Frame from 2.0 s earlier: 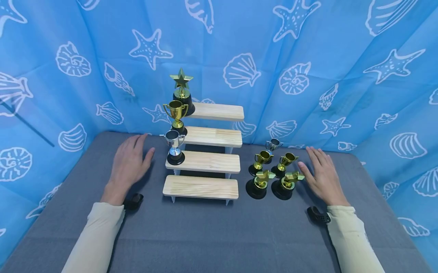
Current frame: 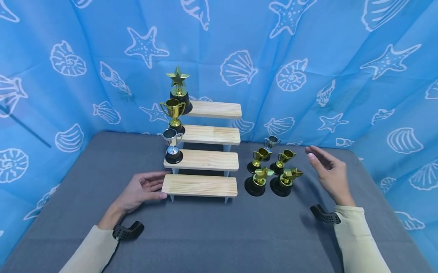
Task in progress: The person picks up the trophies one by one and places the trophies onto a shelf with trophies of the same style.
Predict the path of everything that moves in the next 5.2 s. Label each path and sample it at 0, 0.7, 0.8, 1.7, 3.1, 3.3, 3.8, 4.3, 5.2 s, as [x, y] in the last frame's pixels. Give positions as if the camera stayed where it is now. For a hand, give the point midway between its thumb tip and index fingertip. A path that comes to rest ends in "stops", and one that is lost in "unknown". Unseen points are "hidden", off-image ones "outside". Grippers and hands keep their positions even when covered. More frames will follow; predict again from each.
gold star trophy with black base: [285, 181] [285, 181] [285, 181] [285, 181] [286, 180] [288, 179] [297, 171] [300, 157] [272, 119]
right hand: [314, 150] [302, 167] [301, 169] [290, 181] [291, 180] [292, 180] [301, 170] [304, 154] [274, 117]

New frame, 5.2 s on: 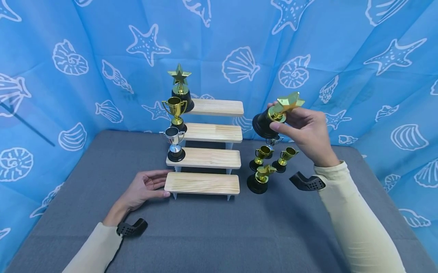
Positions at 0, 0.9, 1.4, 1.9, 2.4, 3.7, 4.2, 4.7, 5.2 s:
gold star trophy with black base: [274, 117] [237, 96] [221, 97] [214, 99] [211, 97] [207, 92] stops
right hand: [276, 114] [239, 97] [222, 97] [214, 98] [211, 96] [206, 92] [206, 92] [209, 91] [215, 89]

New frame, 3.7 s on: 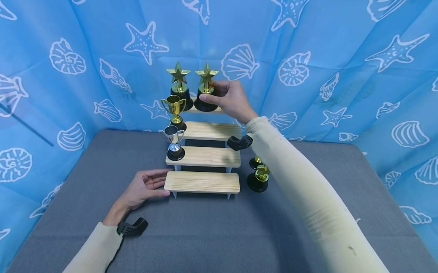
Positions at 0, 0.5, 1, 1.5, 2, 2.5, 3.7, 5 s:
right hand: [205, 91] [205, 90] [208, 90] [214, 87] [230, 90] [241, 104] [270, 141] [269, 169]

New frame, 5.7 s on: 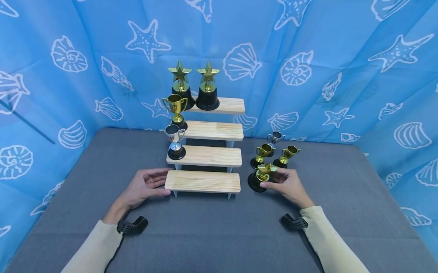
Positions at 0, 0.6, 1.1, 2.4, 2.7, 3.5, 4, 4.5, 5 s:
gold star trophy with black base: [261, 177] [261, 176] [261, 177] [261, 177] [262, 176] [263, 174] [265, 170] [267, 160] [267, 141]
right hand: [266, 177] [266, 179] [265, 179] [265, 180] [265, 179] [266, 176] [267, 173] [270, 163] [268, 141]

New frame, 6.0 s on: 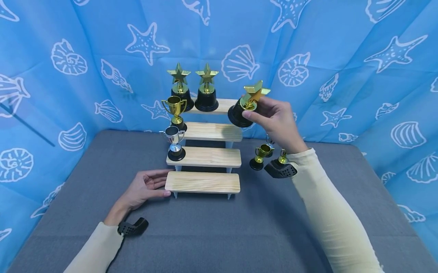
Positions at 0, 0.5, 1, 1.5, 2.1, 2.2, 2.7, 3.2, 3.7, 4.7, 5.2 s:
gold star trophy with black base: [247, 105] [240, 94] [237, 94] [235, 93] stops
right hand: [248, 105] [242, 95] [237, 94] [236, 93] [235, 92] [235, 92] [236, 90] [235, 91] [238, 91] [257, 102] [262, 115]

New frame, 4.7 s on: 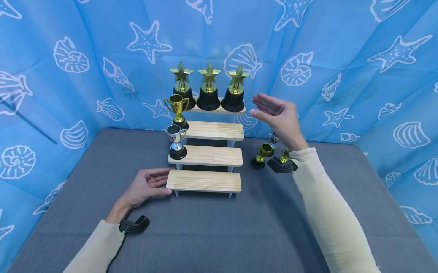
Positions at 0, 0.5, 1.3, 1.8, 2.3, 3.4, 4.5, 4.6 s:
right hand: [259, 102] [264, 116] [273, 135] [282, 139] [298, 137] [294, 151] [286, 158] [286, 158]

